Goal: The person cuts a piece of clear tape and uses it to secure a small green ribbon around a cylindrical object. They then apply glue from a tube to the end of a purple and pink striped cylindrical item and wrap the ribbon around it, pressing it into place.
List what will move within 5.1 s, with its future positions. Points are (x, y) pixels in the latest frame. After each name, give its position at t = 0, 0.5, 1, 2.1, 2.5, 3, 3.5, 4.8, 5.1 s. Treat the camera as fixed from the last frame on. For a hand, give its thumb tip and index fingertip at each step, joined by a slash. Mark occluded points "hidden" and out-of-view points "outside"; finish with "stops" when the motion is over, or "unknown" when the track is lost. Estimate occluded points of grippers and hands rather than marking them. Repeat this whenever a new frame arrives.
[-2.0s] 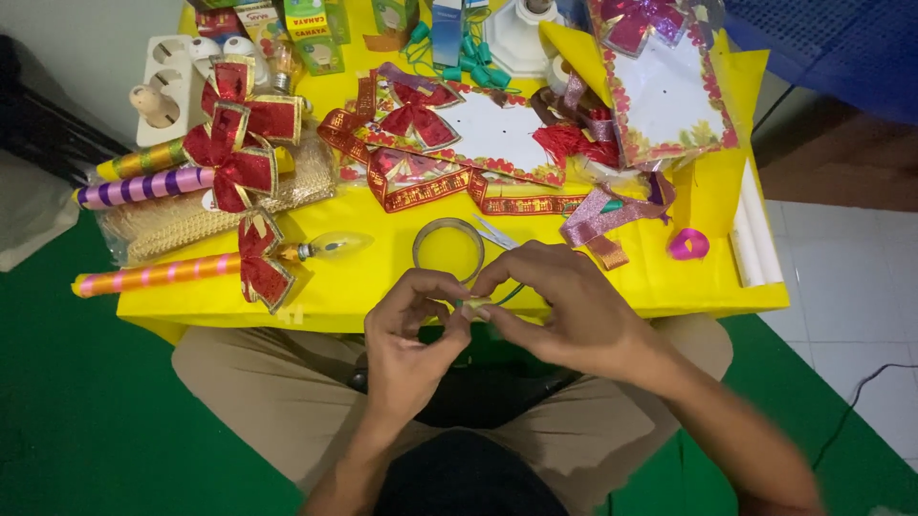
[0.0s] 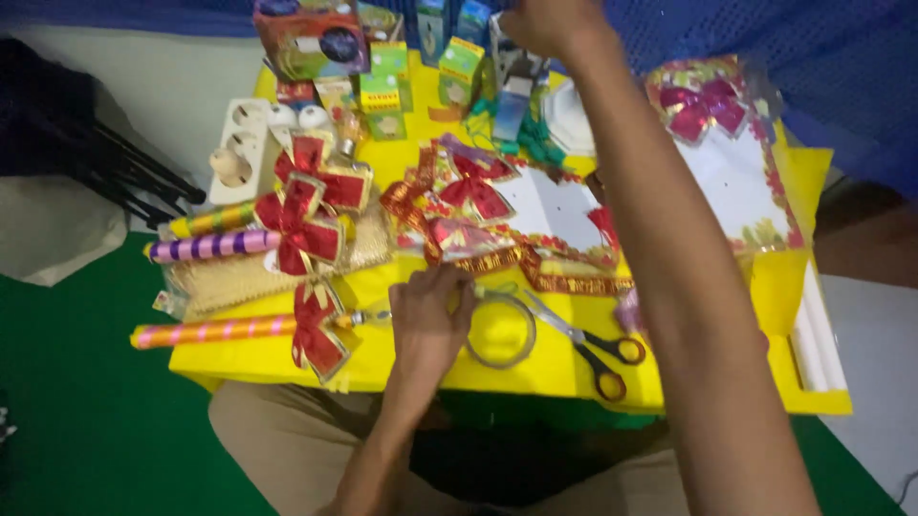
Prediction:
blue light bulb box: (472, 20) (479, 5) outside (573, 313) (569, 311) (559, 308) (572, 319) (542, 235) (510, 192)
left hand: (469, 287)/(472, 288) (460, 279)/(464, 276) (459, 280)/(467, 276) (551, 310)/(570, 283) (544, 305)/(561, 276) (537, 309)/(561, 300) (541, 308)/(567, 290) (498, 234)/(548, 202) (473, 197)/(515, 171)
right hand: (511, 21)/(518, 15) (491, 22)/outside outside (569, 327)/(580, 281) (578, 318)/(575, 269) (585, 299)/(568, 299) (573, 327)/(567, 311) (681, 278)/(686, 242) (674, 277)/(672, 245)

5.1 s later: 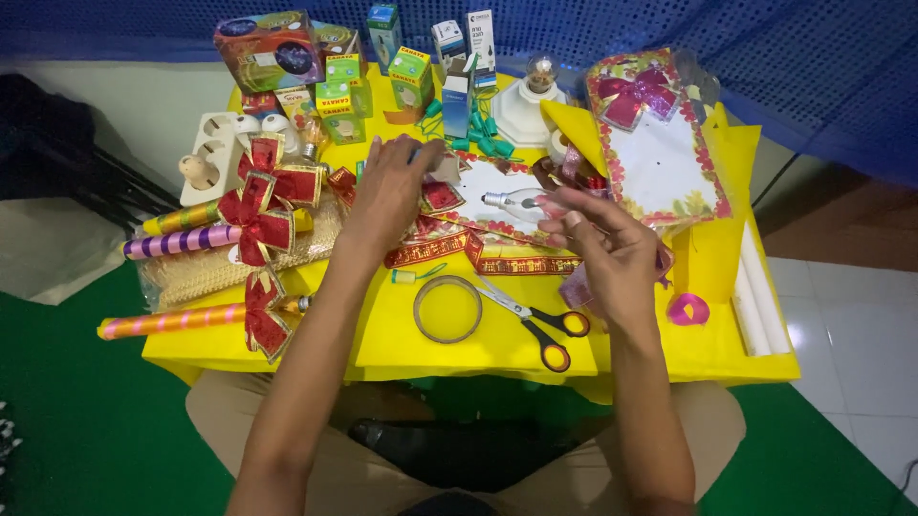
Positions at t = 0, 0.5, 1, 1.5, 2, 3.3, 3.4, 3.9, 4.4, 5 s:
green bulb socket with yellow tape and wire: (404, 277) (407, 274) (409, 272) (389, 247) (412, 257) (419, 272) (419, 271) (420, 277) (423, 279) (429, 285)
blue light bulb box: (427, 162) (405, 158) stops
clear candle light bulb: (519, 204) (510, 208) (509, 213) (488, 245) (473, 255) (481, 271) (481, 271) (481, 282) (485, 285) (489, 289)
left hand: (411, 178)/(443, 149) (406, 270)/(413, 261) (399, 281)/(409, 270) (385, 253)/(390, 226) (414, 264)/(413, 243) (441, 288)/(426, 261) (441, 287)/(428, 260) (439, 294)/(431, 266) (443, 295)/(439, 267) (448, 303)/(444, 275)
right hand: (566, 216)/(560, 187) (556, 221)/(554, 191) (546, 234)/(550, 198) (525, 272)/(531, 239) (508, 273)/(505, 248) (517, 272)/(507, 255) (519, 271)/(504, 250) (511, 288)/(493, 278) (487, 302)/(492, 248) (493, 303)/(496, 270)

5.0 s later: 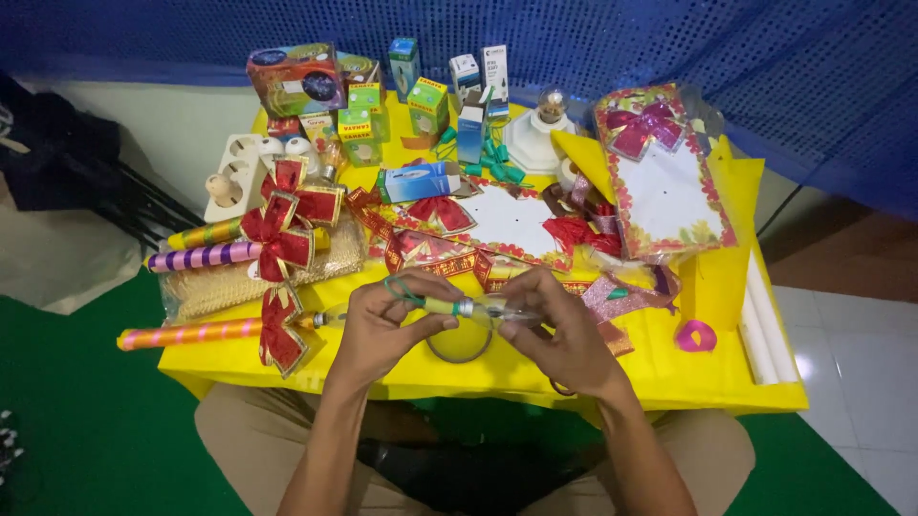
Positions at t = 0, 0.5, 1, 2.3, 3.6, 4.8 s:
green bulb socket with yellow tape and wire: (442, 305) (446, 307) (447, 307) (451, 286) (457, 273) (503, 253)
clear candle light bulb: (499, 311) (501, 314) (500, 315) (507, 309) (507, 306) (533, 282)
left hand: (459, 323)/(456, 296) (462, 322)/(460, 297) (462, 325)/(461, 299) (456, 291)/(465, 270) (473, 284)/(473, 270) (229, 269)/(233, 240)
right hand: (502, 324)/(506, 293) (497, 328)/(504, 301) (499, 321)/(500, 306) (494, 321)/(498, 282) (487, 315)/(498, 283) (529, 289)/(517, 261)

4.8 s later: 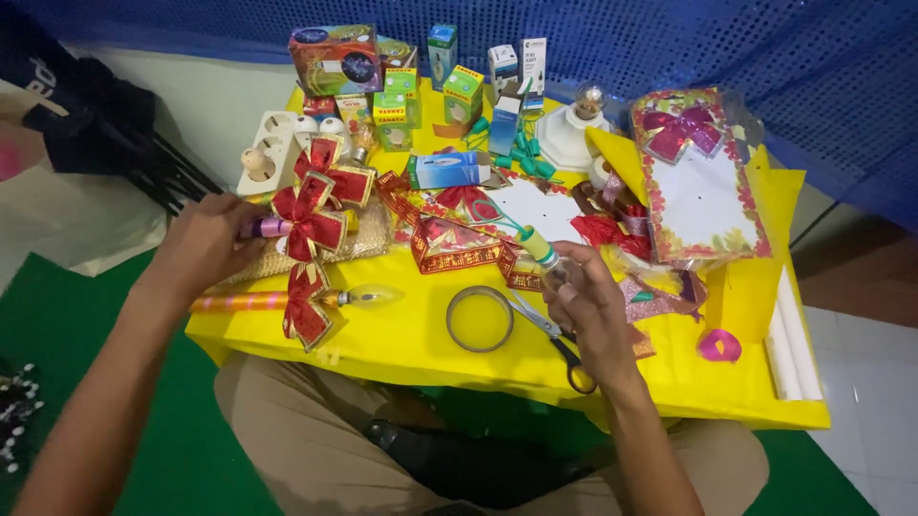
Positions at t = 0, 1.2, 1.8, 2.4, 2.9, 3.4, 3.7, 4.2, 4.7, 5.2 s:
green bulb socket with yellow tape and wire: (535, 245) (516, 251) (494, 267) (493, 272) (494, 272) (508, 271) (509, 294) (506, 295) (507, 290) (506, 279)
clear candle light bulb: (564, 277) (569, 273) (550, 283) (546, 291) (549, 291) (565, 288) (563, 320) (559, 319) (558, 312) (557, 288)
purple and pink ribbon-striped tube: (258, 228) (358, 209) (379, 230) (381, 236) (386, 238) (398, 243) (403, 245) (406, 250) stops
red bow with gold trim: (308, 218) (471, 410) stops
left hand: (260, 242)/(266, 214) (343, 220)/(363, 204) (358, 242)/(383, 222) (355, 246)/(380, 225) (362, 248)/(389, 230) (369, 253)/(400, 236) (376, 258)/(405, 240) (379, 261)/(406, 244) (376, 262)/(404, 240) (377, 261)/(399, 242)
right hand: (560, 284)/(549, 255) (568, 288)/(594, 259) (548, 308)/(565, 276) (544, 315)/(556, 284) (541, 314)/(555, 275) (560, 308)/(566, 283) (553, 345)/(564, 326) (543, 346)/(557, 314) (544, 336)/(553, 304) (556, 311)/(558, 289)

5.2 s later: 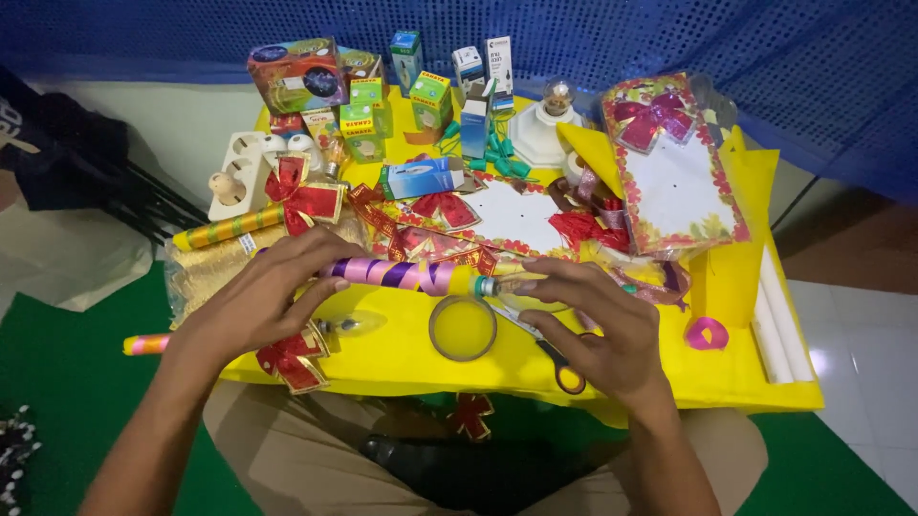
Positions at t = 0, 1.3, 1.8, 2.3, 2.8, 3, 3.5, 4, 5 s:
clear candle light bulb: (528, 292) (517, 287) (517, 281) (519, 277) (515, 270) hidden hidden hidden (547, 236)
purple and pink ribbon-striped tube: (366, 271) (372, 280) (369, 275) (369, 271) (371, 265) (385, 263) (383, 263) (391, 267) (398, 270)
left hand: (346, 279)/(368, 257) (374, 295)/(374, 283) (375, 293)/(374, 275) (375, 288)/(377, 265) (385, 279)/(386, 255) (401, 278)/(403, 254) (407, 277)/(416, 253) (426, 290)/(428, 251) (432, 278)/(444, 254)
right hand: (529, 316)/(527, 294) (519, 309)/(506, 278) (516, 306)/(507, 268) (515, 305)/(507, 253) (485, 290)/(460, 235) (459, 242)/(453, 235) (463, 253)/(449, 229) (462, 248)/(442, 231) (490, 303)/(482, 285)

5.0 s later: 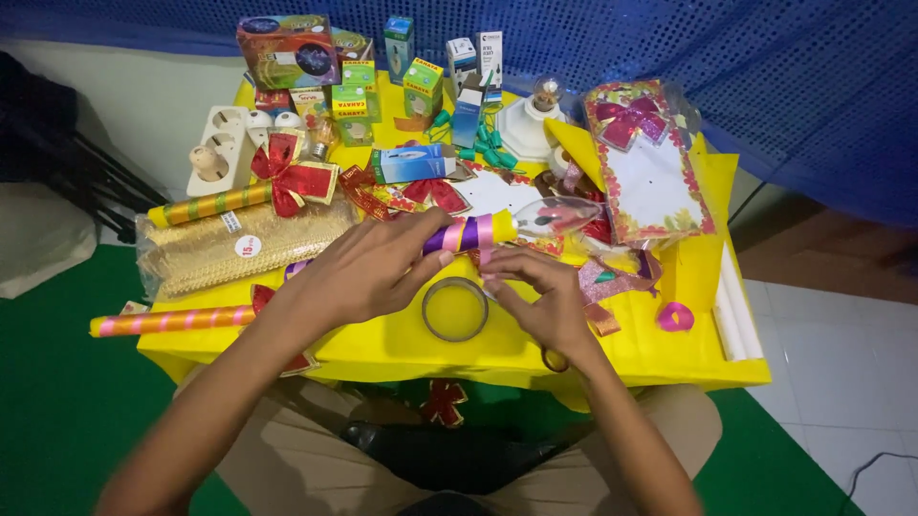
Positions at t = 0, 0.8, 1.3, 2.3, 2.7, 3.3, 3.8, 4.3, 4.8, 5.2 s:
clear candle light bulb: (552, 218) (563, 278) (562, 277) (534, 237) hidden hidden hidden hidden hidden hidden
purple and pink ribbon-striped tube: (403, 249) (398, 290) (394, 286) (382, 258) (388, 274) (394, 286) (398, 289) (409, 290) (401, 289) (392, 286)
left hand: (442, 255)/(452, 234) (455, 305)/(457, 287) (445, 301)/(452, 276) (438, 264)/(438, 243) (445, 290)/(449, 262) (454, 302)/(461, 277) (446, 305)/(464, 271) (483, 306)/(473, 306) (496, 311)/(475, 300) (486, 301)/(468, 289)
right hand: (487, 284)/(482, 267) (522, 168)/(514, 167) (497, 220)/(493, 216) (502, 315)/(491, 294) (512, 292)/(493, 261) (521, 260)/(511, 257) (512, 277)/(503, 275) (512, 275)/(506, 272) (516, 281)/(505, 274) (514, 294)/(503, 250)

